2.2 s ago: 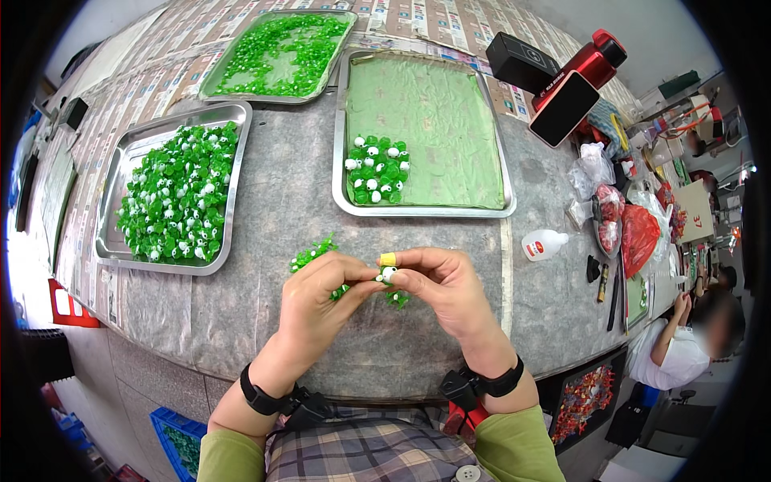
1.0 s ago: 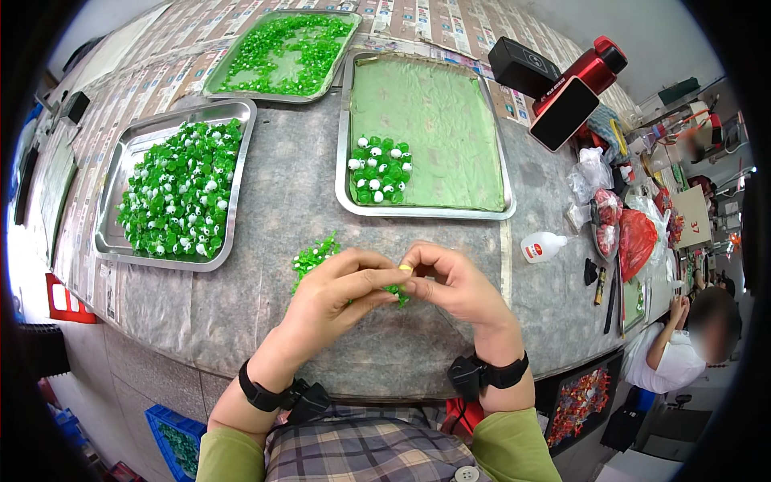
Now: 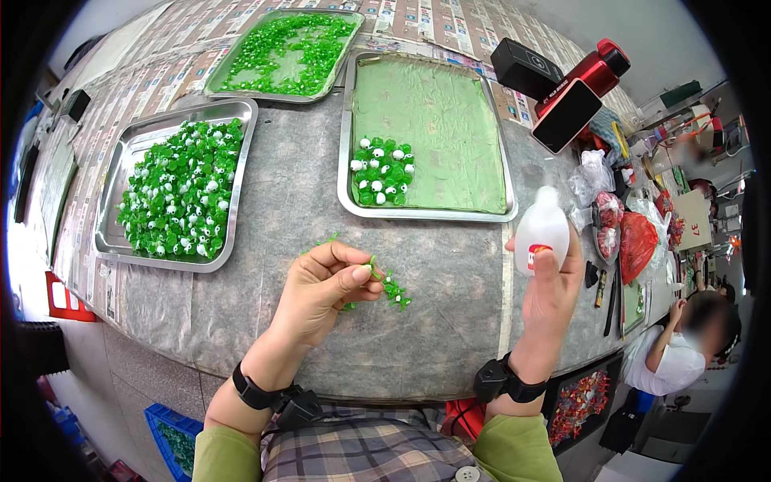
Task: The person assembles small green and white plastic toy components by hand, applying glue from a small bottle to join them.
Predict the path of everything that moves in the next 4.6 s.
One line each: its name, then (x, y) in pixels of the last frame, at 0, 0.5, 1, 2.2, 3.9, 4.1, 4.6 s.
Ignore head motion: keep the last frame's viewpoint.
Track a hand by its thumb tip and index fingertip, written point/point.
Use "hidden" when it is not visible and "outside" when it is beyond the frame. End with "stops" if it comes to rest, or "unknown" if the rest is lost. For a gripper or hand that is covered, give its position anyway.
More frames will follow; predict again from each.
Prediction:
white plastic glue bottle: (542, 235) (480, 285) (484, 283) (494, 275) (539, 249) stops
round green and white toy head: hidden hidden hidden hidden (403, 253) (393, 277) (396, 274)
left hand: (360, 265)/(363, 259) (361, 269)/(362, 265) (360, 267)/(363, 266) (359, 268)/(357, 256) (364, 272)/(368, 264) (375, 279)/(379, 271) (367, 273)/(372, 266)
right hand: (542, 249)/(542, 218) (468, 310)/(500, 265) (469, 304)/(499, 267) (491, 287)/(514, 255) (407, 262)/(398, 240) (400, 285)/(393, 265) (405, 283)/(399, 261)

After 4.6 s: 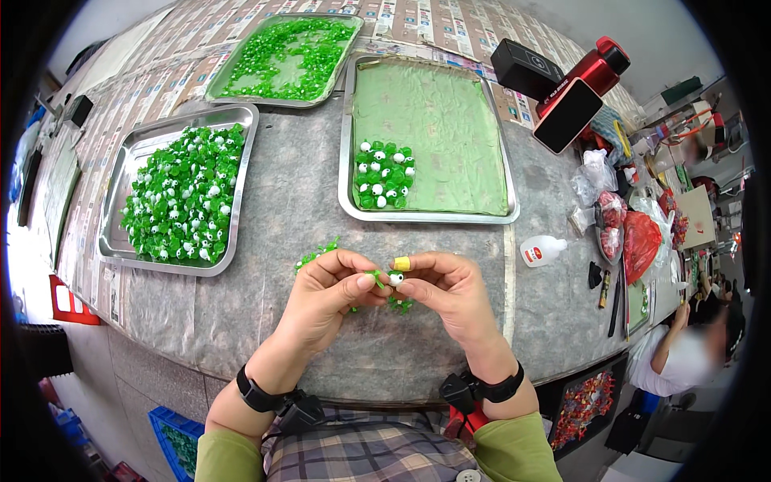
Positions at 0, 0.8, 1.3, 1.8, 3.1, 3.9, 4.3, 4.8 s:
white plastic glue bottle: (541, 249) (541, 249) (541, 249) (541, 249) (549, 243) (473, 292) (477, 288) (489, 289)
left hand: (366, 277)/(371, 269) (375, 288)/(374, 278) (380, 292)/(376, 282) (282, 232)/(259, 205) (362, 271)/(366, 262) unknown
right hand: (405, 286)/(398, 264) (402, 288)/(398, 268) (401, 284)/(389, 268) (392, 286)/(397, 273) (538, 246)/(549, 228) (440, 318)/(493, 272) (444, 313)/(491, 269) (467, 313)/(505, 268)

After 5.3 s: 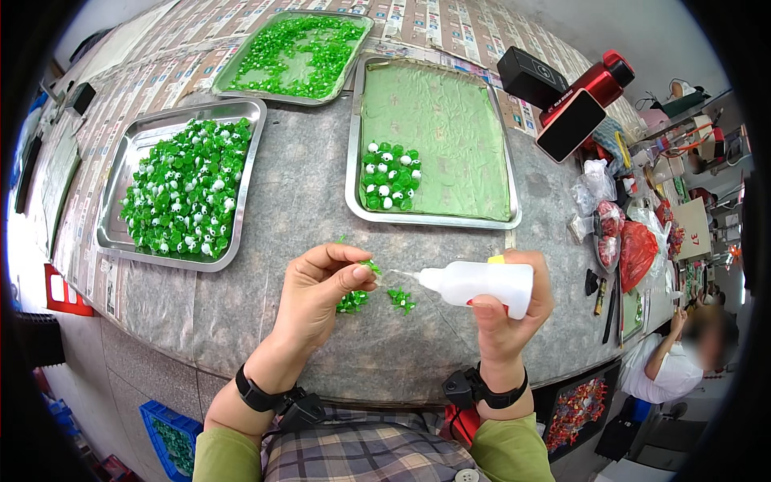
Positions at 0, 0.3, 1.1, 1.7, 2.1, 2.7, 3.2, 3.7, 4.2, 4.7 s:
white plastic glue bottle: (481, 286) (566, 236) (551, 261) stops
small green toy body: (371, 268) (366, 266) (370, 263) (372, 261) (383, 274) (378, 270) (383, 271) (390, 281) (381, 269) hidden
right hand: (467, 303)/(500, 269) (559, 244)/(568, 228) (422, 178)/(423, 164) (415, 176)/(409, 163) (412, 272)/(400, 253) (406, 279)/(398, 256) (405, 284)/(403, 262) (408, 285)/(400, 263) (414, 276)/(404, 257) (393, 295)/(403, 279)

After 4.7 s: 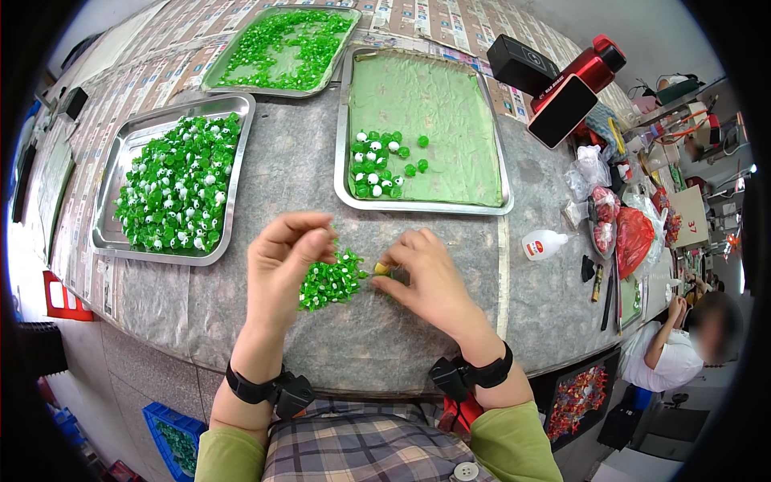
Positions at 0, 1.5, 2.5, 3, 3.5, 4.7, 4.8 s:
white plastic glue bottle: (542, 245) (514, 259) (475, 271) (474, 275) (515, 256) (544, 246) (544, 246)
small green toy body: hidden (366, 262) (365, 255) (362, 252) hidden (353, 246) (356, 249)
left hand: (304, 230)/(312, 207) (355, 259)/(361, 256) (351, 255)/(357, 258) (351, 254)/(353, 243) unknown
right hand: (384, 283)/(393, 267) (502, 290)/(528, 241) (452, 292)/(493, 254) (451, 294)/(493, 257) (513, 269)/(529, 241) (428, 171)/(436, 159) (431, 180)/(437, 166)

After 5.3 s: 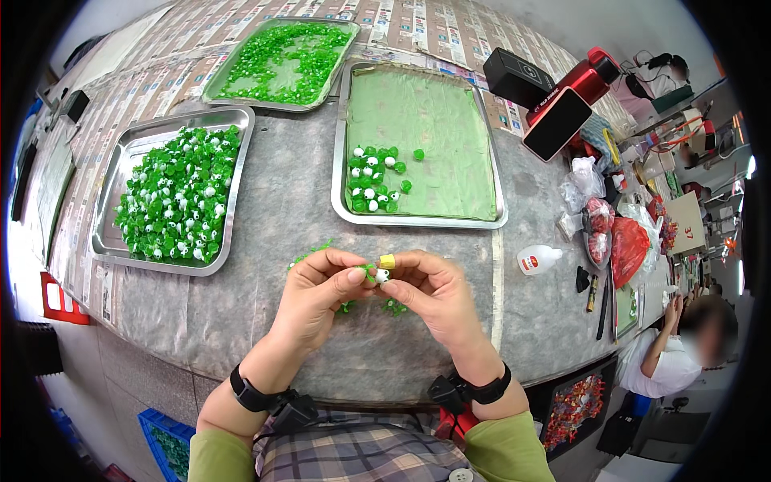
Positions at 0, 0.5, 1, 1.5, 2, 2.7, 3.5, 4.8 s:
white plastic glue bottle: (537, 259) (537, 259) (537, 259) (537, 259) (537, 259) (537, 259) (501, 275) (472, 290)
small green toy body: hidden hidden hidden hidden hidden (336, 259) (365, 273) (362, 270)
left hand: (358, 270)/(362, 264) (357, 268)/(360, 261) (368, 283)/(367, 274) (356, 274)/(352, 267) (324, 255)/(330, 237) (341, 267)/(343, 253) (354, 274)/(359, 267) (352, 271)/(355, 263)
right hand: (390, 286)/(384, 264) (396, 285)/(394, 261) (394, 283)/(387, 264) (396, 275)/(387, 260) (403, 291)/(409, 281) (602, 263)/(608, 254) (494, 299)/(523, 255) (456, 311)/(494, 271)

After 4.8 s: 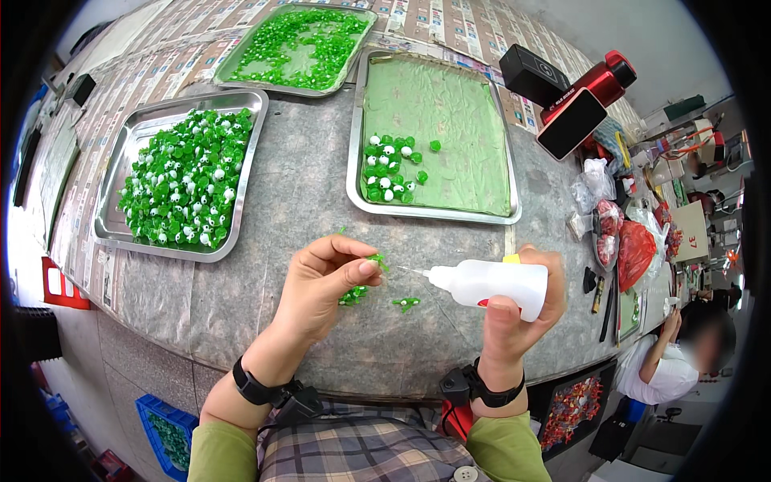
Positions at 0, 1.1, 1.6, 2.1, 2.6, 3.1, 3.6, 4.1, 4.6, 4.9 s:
white plastic glue bottle: (493, 286) (549, 260) stops
small green toy body: (377, 261) (368, 255) (370, 252) (387, 264) (384, 264) (389, 270) (393, 280) (250, 198) hidden hidden
round green and white toy head: (434, 146) (434, 146) (439, 146) (424, 258) (398, 269) (400, 270) (404, 278) (251, 189) hidden hidden
small green toy body: hidden hidden hidden hidden hidden hidden hidden (407, 302) (409, 268) (410, 278)
left hand: (367, 262)/(370, 254) (359, 254)/(359, 244) (359, 251)/(361, 242) (375, 263)/(378, 255) (374, 264)/(378, 255) (378, 270)/(381, 262) (387, 286)/(385, 277) (256, 216)/(275, 196) (357, 257)/(364, 242) (403, 297)/(394, 274)
right hand: (477, 306)/(513, 267) (555, 255)/(575, 241) (441, 154)/(445, 138) (433, 262)/(431, 244) (408, 278)/(408, 258) (409, 280)/(408, 262) (413, 283)/(400, 264) (424, 280)/(425, 265) (411, 280)/(413, 267) (420, 272)/(414, 265)

